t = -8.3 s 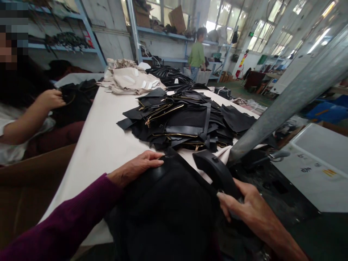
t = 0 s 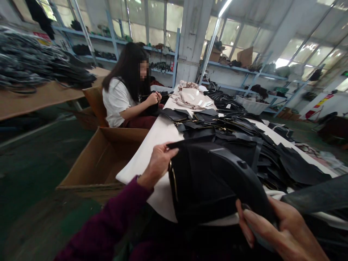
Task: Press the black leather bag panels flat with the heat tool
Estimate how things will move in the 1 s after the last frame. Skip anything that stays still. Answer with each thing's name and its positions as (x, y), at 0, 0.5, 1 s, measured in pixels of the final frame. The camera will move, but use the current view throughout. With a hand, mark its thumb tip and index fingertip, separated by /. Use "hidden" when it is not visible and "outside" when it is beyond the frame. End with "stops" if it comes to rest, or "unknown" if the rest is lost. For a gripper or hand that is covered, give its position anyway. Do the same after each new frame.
black handheld heat tool: (247, 188) (237, 206) (228, 219)
black leather bag panel with gold zipper: (204, 181) (203, 151) (193, 158)
left hand: (182, 149)/(181, 144) (204, 179)/(211, 180) (184, 193)/(192, 188)

